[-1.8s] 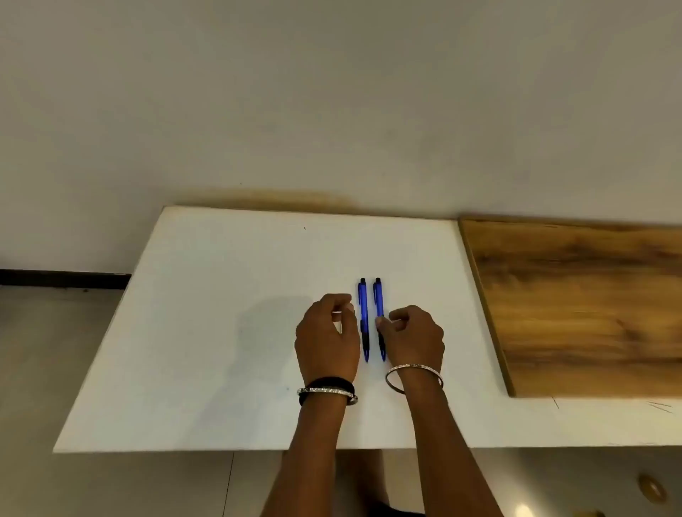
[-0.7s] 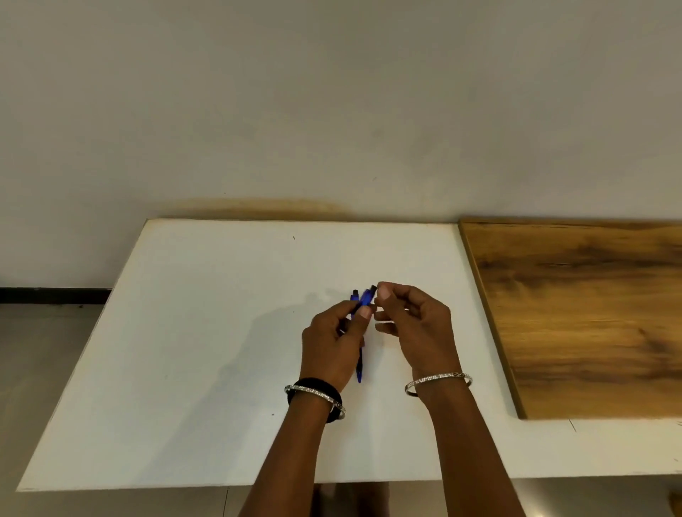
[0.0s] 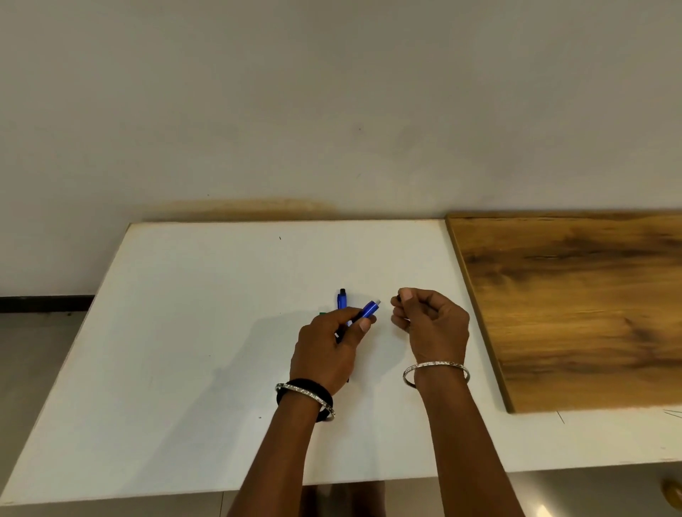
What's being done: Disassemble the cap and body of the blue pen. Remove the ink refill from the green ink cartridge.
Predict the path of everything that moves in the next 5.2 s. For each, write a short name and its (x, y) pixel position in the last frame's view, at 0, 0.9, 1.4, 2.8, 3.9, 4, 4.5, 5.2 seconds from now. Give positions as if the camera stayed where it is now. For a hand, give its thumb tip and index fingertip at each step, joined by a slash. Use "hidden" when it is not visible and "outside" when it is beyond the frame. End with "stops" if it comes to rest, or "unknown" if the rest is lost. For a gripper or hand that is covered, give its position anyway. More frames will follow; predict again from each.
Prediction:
blue mechanical pencil: (359, 318) (358, 315) (361, 321) (303, 315) (326, 309) (324, 309) (319, 307) (313, 298)
translucent green lead case: hidden hidden (322, 314) (323, 325) (342, 314) (340, 313) (338, 308) (333, 310)
small green case cap: hidden hidden (322, 314) (323, 315) (355, 307) hidden hidden hidden
small black pencil cap: (397, 298) (392, 308) (389, 314) hidden hidden hidden hidden hidden
left hand: (365, 316)/(367, 309) (363, 314)/(361, 305) (367, 319)/(366, 311) (326, 322)/(309, 325) (344, 309)/(340, 310) (343, 308)/(339, 309) (343, 305)/(338, 306) (347, 299)/(339, 294)
right hand: (404, 292)/(404, 291) (385, 293)/(384, 298) (401, 289)/(398, 291) (381, 290)/(376, 289) (365, 297)/(361, 299) (369, 292)/(366, 294) (355, 324)/(364, 320) (360, 306)/(353, 299)

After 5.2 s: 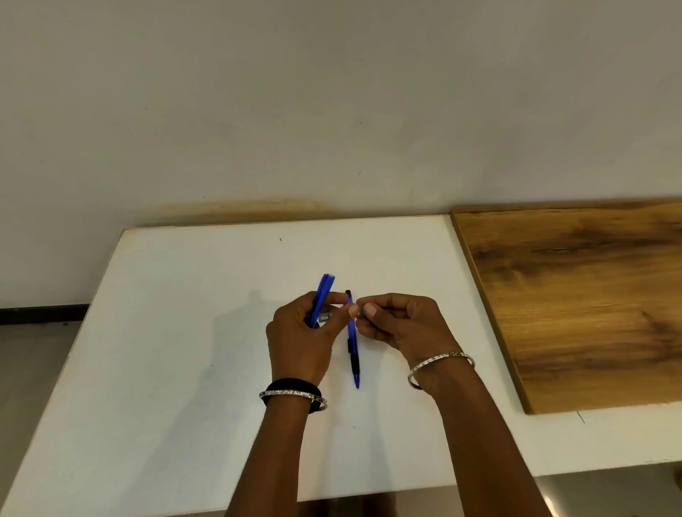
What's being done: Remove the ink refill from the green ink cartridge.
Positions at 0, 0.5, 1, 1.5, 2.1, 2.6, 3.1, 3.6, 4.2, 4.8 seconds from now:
blue mechanical pencil: (319, 303) (306, 299) (299, 293) (297, 295) (324, 311) (328, 315) (323, 314) (317, 313) (308, 322) (326, 305)
translucent green lead case: (340, 314) (336, 307) (332, 300) (329, 299) (344, 316) (350, 319) (348, 318) (341, 316) (327, 327) hidden
thin pencil lead refill: hidden hidden hidden hidden hidden (370, 306) (364, 302) (363, 297) (367, 293) (369, 280)
left hand: (355, 303)/(345, 297) (341, 296)/(331, 295) (342, 289)/(321, 279) (337, 285)/(325, 285) (349, 309)/(345, 310) (354, 315)/(350, 316) (350, 313)/(346, 318) (340, 311)/(337, 314) (325, 322)/(309, 334) (339, 303)/(335, 293)
right hand: (368, 309)/(361, 302) (363, 309)/(359, 304) (361, 308)/(352, 304) (358, 316)/(349, 308) (375, 307)/(369, 303) (381, 289)/(374, 295) (373, 291)/(376, 280) (376, 284)/(378, 271) (385, 284)/(388, 273) (394, 272)/(399, 258)

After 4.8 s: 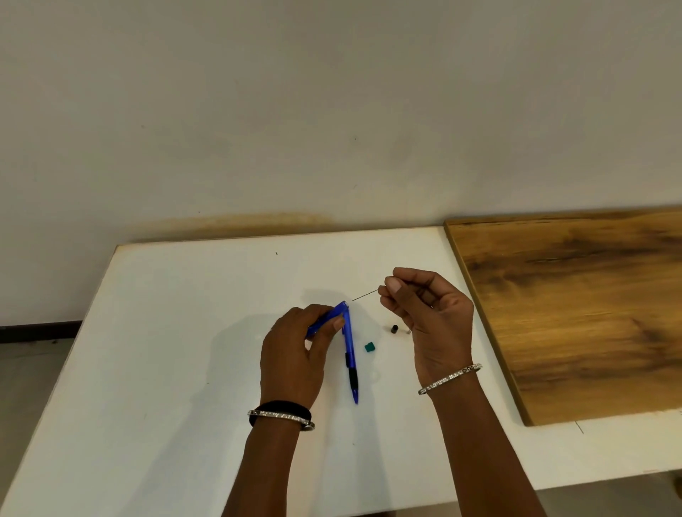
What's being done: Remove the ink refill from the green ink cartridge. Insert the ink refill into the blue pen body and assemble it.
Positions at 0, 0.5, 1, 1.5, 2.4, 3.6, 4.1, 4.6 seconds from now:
blue mechanical pencil: (325, 320) (327, 321) (334, 322) (342, 316) (344, 318) (343, 321) (345, 318) (349, 324)
small black pencil cap: (394, 329) (394, 329) (394, 329) (394, 329) (394, 329) hidden (396, 328) (373, 304)
tiny pencil eraser plug: (407, 330) (407, 330) (407, 330) (393, 319) (368, 299) (364, 303) (362, 296) hidden
left hand: (338, 317)/(333, 308) (341, 320)/(334, 307) (348, 319)/(348, 308) (352, 312)/(361, 305) (356, 317)/(352, 309) (356, 318)/(353, 311) (352, 316)/(352, 309) (358, 322)/(353, 314)
right hand: (392, 286)/(397, 272) (381, 291)/(384, 277) (402, 284)/(400, 280) (406, 331)/(410, 322) (375, 301)/(374, 289) (372, 309)/(368, 294) (389, 329)/(395, 317) (377, 302)/(374, 293)

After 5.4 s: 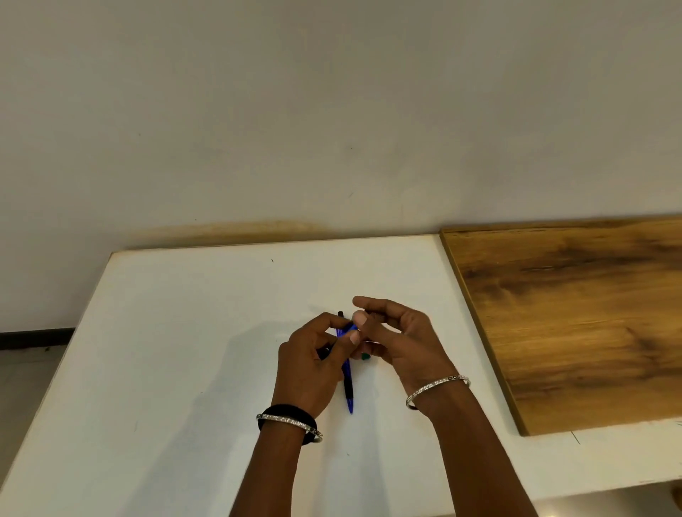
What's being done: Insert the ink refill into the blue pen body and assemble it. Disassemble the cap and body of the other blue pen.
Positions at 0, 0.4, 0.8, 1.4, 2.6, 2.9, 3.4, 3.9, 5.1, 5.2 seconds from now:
blue mechanical pencil: (343, 334) (412, 317) (445, 337) (445, 340) (437, 342) (437, 335) (453, 324) (417, 319) (389, 368) (389, 368)
blue mechanical pencil: (346, 367) (346, 367) (346, 367) (346, 367) (346, 367) (346, 367) (346, 367) (346, 367) (355, 323) (361, 326)
small black pencil cap: (418, 296) (445, 287) (488, 314) (488, 319) (492, 315) (483, 308) (508, 321) (443, 273) hidden hidden
small black pencil cap: (341, 313) (341, 313) (341, 313) (341, 313) (341, 313) (341, 313) (341, 313) (341, 313) (360, 287) (373, 292)
left hand: (357, 330)/(354, 326) (360, 342)/(372, 340) (379, 360)/(388, 354) (375, 354)/(386, 352) (372, 353)/(384, 348) (371, 351)/(383, 350) (343, 336)/(356, 334) (335, 343)/(335, 346) (360, 340)/(347, 348) (364, 344)/(350, 349)
right hand: (360, 316)/(354, 307) (445, 281)/(428, 284) (477, 295)/(471, 319) (469, 301)/(470, 311) (478, 295)/(471, 305) (485, 292)/(466, 303) (508, 304)/(493, 315) (418, 287)/(422, 287) (382, 307)/(396, 308) (388, 291)/(392, 297)

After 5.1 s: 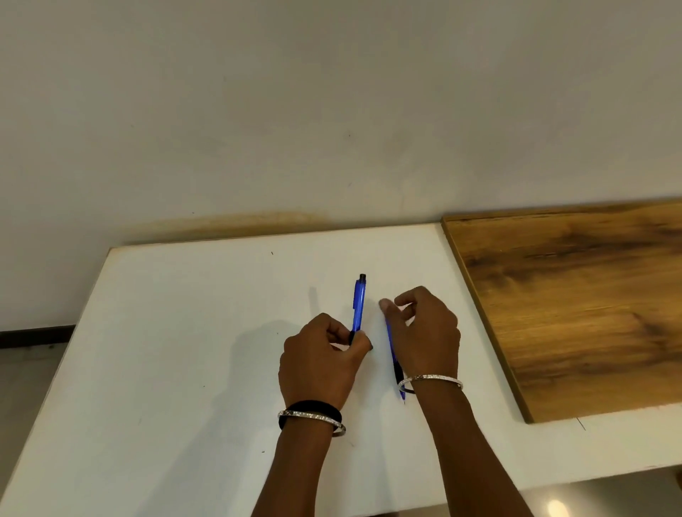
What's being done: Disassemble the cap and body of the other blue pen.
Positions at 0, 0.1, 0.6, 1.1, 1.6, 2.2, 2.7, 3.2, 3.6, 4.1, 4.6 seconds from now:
blue mechanical pencil: (357, 313) (364, 316) (362, 317) (357, 323) (334, 320) (327, 324) (330, 327) (336, 325) (332, 324) (304, 314) (297, 336)
small black pencil cap: (362, 277) (375, 282) hidden hidden hidden (363, 326) (363, 326) (363, 327) (363, 327) (363, 327) hidden
tiny pencil eraser plug: hidden hidden hidden hidden (352, 303) (346, 306) (360, 305) (373, 304) (374, 314) (375, 326) hidden
left hand: (363, 330)/(350, 339) (367, 335)/(353, 340) (372, 318)/(365, 306) (361, 323)/(364, 315) (342, 317)/(347, 309) (338, 319)/(339, 309) (346, 323)/(346, 311) (350, 322)/(350, 309) (346, 318)/(346, 308) (314, 305)/(314, 299) (324, 347)/(308, 343)
right hand: (384, 297)/(399, 298) (390, 281)/(395, 287) (377, 300)/(374, 294) (373, 309)/(369, 306) (379, 304)/(378, 299) (366, 322)/(360, 311) (358, 306)/(356, 306) (378, 298)/(375, 301) (375, 316)/(376, 317) (389, 308)/(384, 304) (350, 314)/(345, 310)

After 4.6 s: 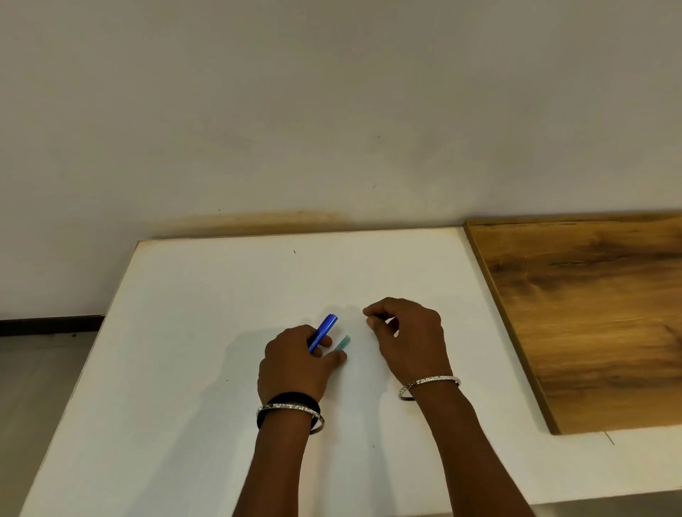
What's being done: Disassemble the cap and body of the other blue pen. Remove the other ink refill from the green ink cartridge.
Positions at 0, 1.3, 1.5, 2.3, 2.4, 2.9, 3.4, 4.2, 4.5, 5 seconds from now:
blue mechanical pencil: (321, 335) (318, 314) (320, 314) (322, 313) (326, 316) (340, 327) (338, 328) (336, 338) (338, 337) (351, 322)
translucent green lead case: (340, 346) (349, 323) (350, 323) (354, 321) (356, 324) (365, 335) (365, 334) (352, 351) (355, 353) (354, 357)
thin pencil lead refill: hidden hidden hidden hidden hidden hidden (388, 318) (388, 313) (388, 314) (400, 290)
left hand: (345, 348)/(330, 342) (351, 320)/(344, 315) (353, 318)/(346, 314) (358, 316)/(350, 312) (359, 319)/(352, 318) (367, 329)/(361, 331) (365, 331)/(362, 332) (360, 345)/(345, 355) (360, 345)/(344, 350) (372, 322)/(359, 307)
right hand: (373, 315)/(368, 311) (381, 322)/(378, 315) (381, 324)/(376, 317) (384, 324)/(378, 320) (385, 323)/(381, 321) (385, 314)/(386, 322) (397, 299)/(396, 311) (409, 293)/(407, 305) (409, 293)/(407, 305) (430, 272)/(423, 282)

